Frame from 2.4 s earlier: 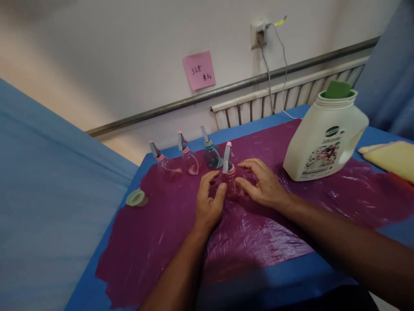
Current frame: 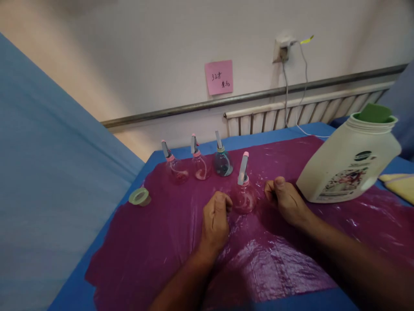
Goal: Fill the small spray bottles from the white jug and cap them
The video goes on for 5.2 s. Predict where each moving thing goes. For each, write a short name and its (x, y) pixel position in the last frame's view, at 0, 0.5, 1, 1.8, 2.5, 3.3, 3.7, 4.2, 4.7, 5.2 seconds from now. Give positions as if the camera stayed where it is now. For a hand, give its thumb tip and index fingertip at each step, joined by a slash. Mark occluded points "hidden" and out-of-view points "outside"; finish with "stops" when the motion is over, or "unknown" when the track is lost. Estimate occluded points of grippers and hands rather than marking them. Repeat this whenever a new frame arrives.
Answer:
grey and pink spray head with tube: (243, 169) (243, 169) (243, 169) (240, 169) (234, 173) (242, 180) (244, 176) (246, 176) (250, 176) (245, 176)
left hand: (220, 192)/(231, 209) (245, 203)/(233, 182) (244, 203)/(233, 182) (245, 205)/(234, 184) (246, 204)/(235, 183) (247, 204)/(239, 183) (247, 203)/(236, 182) (247, 204)/(237, 182) (248, 203)/(237, 182) (252, 204)/(235, 174)
right hand: (277, 177)/(272, 202) (247, 190)/(249, 181) (277, 209)/(289, 210) (243, 183)/(249, 176) (239, 183)/(235, 155) (243, 187)/(234, 150) (245, 184)/(235, 149) (246, 183)/(233, 157) (245, 183)/(232, 156) (246, 186)/(230, 158)

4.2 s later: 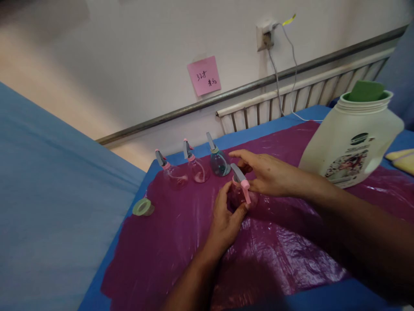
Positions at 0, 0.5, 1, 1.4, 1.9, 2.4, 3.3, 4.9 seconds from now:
clear pink spray bottle: (241, 197) (241, 197) (240, 196) (241, 195) (245, 200) (246, 199) (238, 205) (243, 194)
grey and pink spray head with tube: (240, 177) (244, 176) (239, 177) (243, 172) (269, 174) (159, 278) (160, 268) (160, 268)
left hand: (247, 203)/(234, 182) (248, 203)/(235, 182) (250, 204)/(230, 176) (247, 204)/(230, 177) (253, 209)/(238, 182) (258, 210)/(239, 181) (249, 201)/(235, 183) (249, 203)/(230, 181)
right hand: (241, 183)/(225, 158) (240, 184)/(224, 158) (241, 186)/(222, 160) (235, 181)/(228, 162) (238, 194)/(238, 137) (157, 276)/(152, 268) (232, 208)/(216, 200) unknown

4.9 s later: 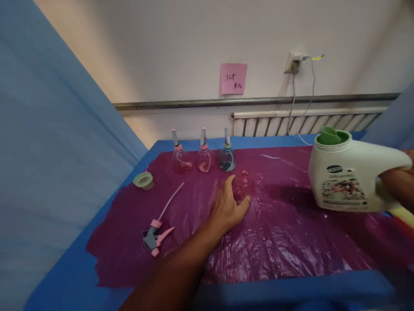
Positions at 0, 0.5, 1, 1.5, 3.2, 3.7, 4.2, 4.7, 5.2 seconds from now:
white jug with green spout: hidden (327, 177) (318, 177) (318, 175) (325, 172) stops
left hand: (247, 198)/(233, 176) (247, 199)/(238, 175) (245, 198)/(238, 173) (245, 199)/(240, 173) (248, 201)/(244, 175) stops

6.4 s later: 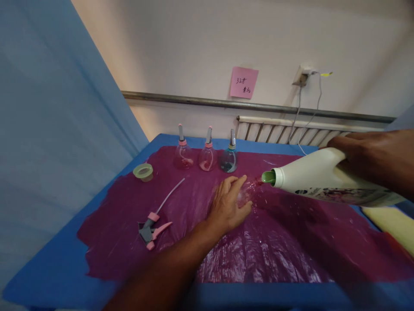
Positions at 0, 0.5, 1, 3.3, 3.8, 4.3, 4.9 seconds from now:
clear pink spray bottle: (248, 193) (248, 192) (247, 191) (245, 198) (238, 192) (239, 189) (240, 188)
grey and pink spray head with tube: (148, 231) (148, 231) (148, 231) (143, 247) (302, 133) (269, 146) (253, 164)
white jug with green spout: (327, 177) (327, 177) (324, 180) (338, 164) stops
left hand: (248, 203)/(246, 177) (247, 204)/(246, 177) (246, 202)/(244, 175) (253, 210)/(240, 181) (242, 199)/(235, 176) stops
right hand: (348, 158)/(337, 158) (348, 158)/(337, 158) (340, 162)/(331, 159) (150, 246)/(148, 236) (271, 144)/(285, 125) (258, 153)/(261, 145) (249, 177)/(245, 167)

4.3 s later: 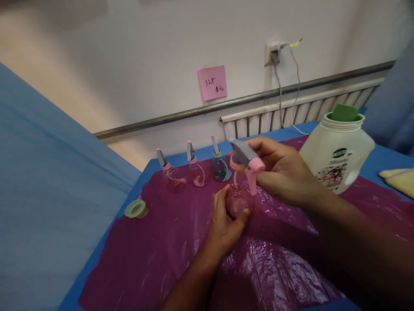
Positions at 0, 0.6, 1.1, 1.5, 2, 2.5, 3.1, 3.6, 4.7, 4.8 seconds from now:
grey and pink spray head with tube: (245, 158) (241, 174) (239, 175) (239, 179) (236, 181) (230, 181) (230, 181) stops
right hand: (231, 172)/(236, 157) (239, 193)/(235, 178) (237, 190)/(236, 179) (239, 191)/(234, 187) (237, 191)/(235, 183) (235, 196)/(234, 178) (235, 190)/(224, 167) (235, 194)/(221, 161) stops

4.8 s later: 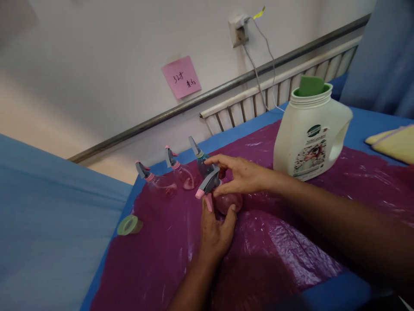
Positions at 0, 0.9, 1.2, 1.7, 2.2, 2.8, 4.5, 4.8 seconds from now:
clear pink spray bottle: (228, 199) (228, 198) (228, 199) (229, 198) (229, 198) (238, 175) (231, 166) (231, 166)
grey and pink spray head with tube: (208, 183) (210, 183) (209, 183) (210, 182) (212, 180) (233, 139) (236, 136) (236, 136)
right hand: (215, 196)/(203, 164) (220, 193)/(200, 164) (218, 194)/(202, 167) (218, 195)/(202, 170) (221, 191)/(203, 169) (228, 155)/(232, 144) (222, 223)/(194, 206) (236, 169)/(233, 161)

